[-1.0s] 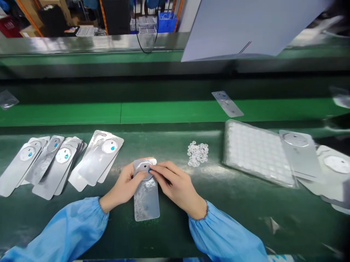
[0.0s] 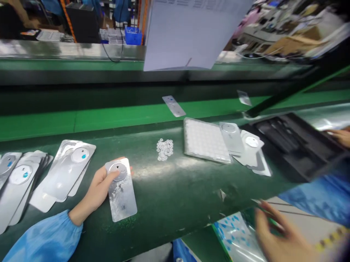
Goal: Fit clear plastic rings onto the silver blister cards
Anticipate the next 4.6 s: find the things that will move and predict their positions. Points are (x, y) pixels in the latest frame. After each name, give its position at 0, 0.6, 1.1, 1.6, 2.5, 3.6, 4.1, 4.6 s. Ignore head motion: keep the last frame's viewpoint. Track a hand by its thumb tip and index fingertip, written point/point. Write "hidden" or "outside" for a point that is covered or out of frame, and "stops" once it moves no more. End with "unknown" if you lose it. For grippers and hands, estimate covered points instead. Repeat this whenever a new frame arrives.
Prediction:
silver card with round plate: (121, 190) (121, 189) (122, 193) (122, 193) (117, 182) (108, 125) stops
silver card with round plate: (66, 173) (66, 173) (66, 173) (66, 173) (66, 173) (111, 191) (117, 196) (118, 200)
small clear plastic ring: hidden (167, 154) (127, 178) (123, 174) (119, 170) hidden hidden hidden
left hand: (122, 168)/(124, 159) (119, 169)/(110, 150) (129, 179)/(133, 175) (130, 184)/(112, 151) (110, 168)/(91, 142) (115, 173)/(115, 155) (123, 174)/(125, 164) (113, 171)/(124, 166)

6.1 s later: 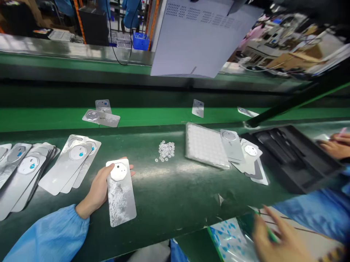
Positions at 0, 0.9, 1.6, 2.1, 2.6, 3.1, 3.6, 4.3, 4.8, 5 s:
silver card with round plate: (121, 192) (119, 191) (119, 200) (119, 201) (118, 199) (118, 202) (119, 198) (119, 193) (120, 193) (120, 196)
small clear plastic ring: hidden hidden (131, 184) (132, 181) (132, 182) (128, 182) (126, 181) (125, 180) (128, 177) (128, 178)
left hand: (117, 162)/(125, 158) (117, 164)/(118, 155) (132, 184)/(135, 180) (134, 189)/(133, 169) (129, 182)/(134, 181) (131, 190)/(126, 159) unknown

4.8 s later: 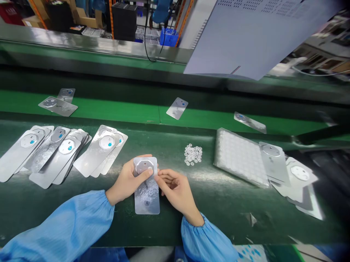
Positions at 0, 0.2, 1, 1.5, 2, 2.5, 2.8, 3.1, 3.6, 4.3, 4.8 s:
silver card with round plate: (147, 186) (147, 190) (147, 194) (150, 196) (153, 183) (155, 191) (153, 193) (151, 185) (156, 186) (163, 194) (162, 194)
small clear plastic ring: (154, 173) (154, 174) (156, 179) (159, 182) (153, 168) hidden hidden hidden (155, 170) (159, 187) (160, 190)
left hand: (154, 170)/(152, 158) (154, 174)/(154, 164) (156, 180)/(154, 182) (158, 181)/(153, 186) (154, 167)/(151, 176) (154, 172)/(158, 173) (153, 173)/(158, 173) (151, 166)/(154, 172) (151, 168)/(152, 178) (159, 187)/(160, 192) (160, 191)/(167, 189)
right hand: (151, 179)/(155, 179) (152, 177)/(154, 180) (155, 181)/(162, 189) (158, 184)/(167, 192) (159, 172)/(155, 166) (157, 178)/(152, 173) (155, 177)/(156, 174) (157, 174)/(157, 167) (158, 176)/(158, 171) (162, 187)/(160, 194) (161, 190)/(166, 199)

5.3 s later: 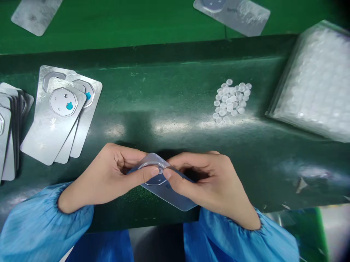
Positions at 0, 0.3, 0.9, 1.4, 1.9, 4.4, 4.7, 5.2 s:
silver card with round plate: (164, 183) (168, 195) hidden hidden hidden hidden hidden hidden
silver card with round plate: (37, 13) (37, 13) (37, 13) (22, 26) (83, 50) (101, 153) (217, 160) (311, 126)
left hand: (161, 173)/(167, 177) (160, 172)/(171, 174) (105, 155)/(121, 150) outside outside (110, 141)/(113, 138) unknown
right hand: (164, 171)/(164, 181) (165, 172)/(157, 176) unknown

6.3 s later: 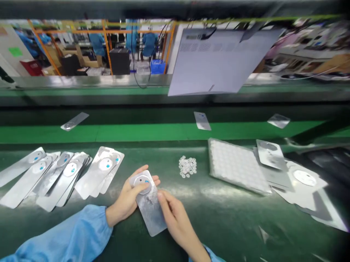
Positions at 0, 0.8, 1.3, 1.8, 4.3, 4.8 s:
silver card with round plate: (149, 203) (148, 224) hidden hidden (163, 206) hidden
silver card with round plate: (202, 121) (202, 121) (202, 121) (202, 121) (202, 121) (170, 120)
left hand: (152, 184)/(148, 171) (154, 199)/(155, 186) unknown
right hand: (159, 196)/(153, 202) (198, 187)/(204, 191) outside outside outside (245, 227)/(234, 221)

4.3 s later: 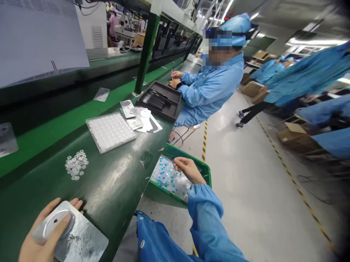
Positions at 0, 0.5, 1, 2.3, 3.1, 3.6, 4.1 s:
silver card with round plate: (74, 237) hidden hidden (127, 125) stops
silver card with round plate: (7, 140) outside outside outside outside outside hidden
right hand: (171, 156)/(171, 161) (123, 184)/(121, 184) unknown

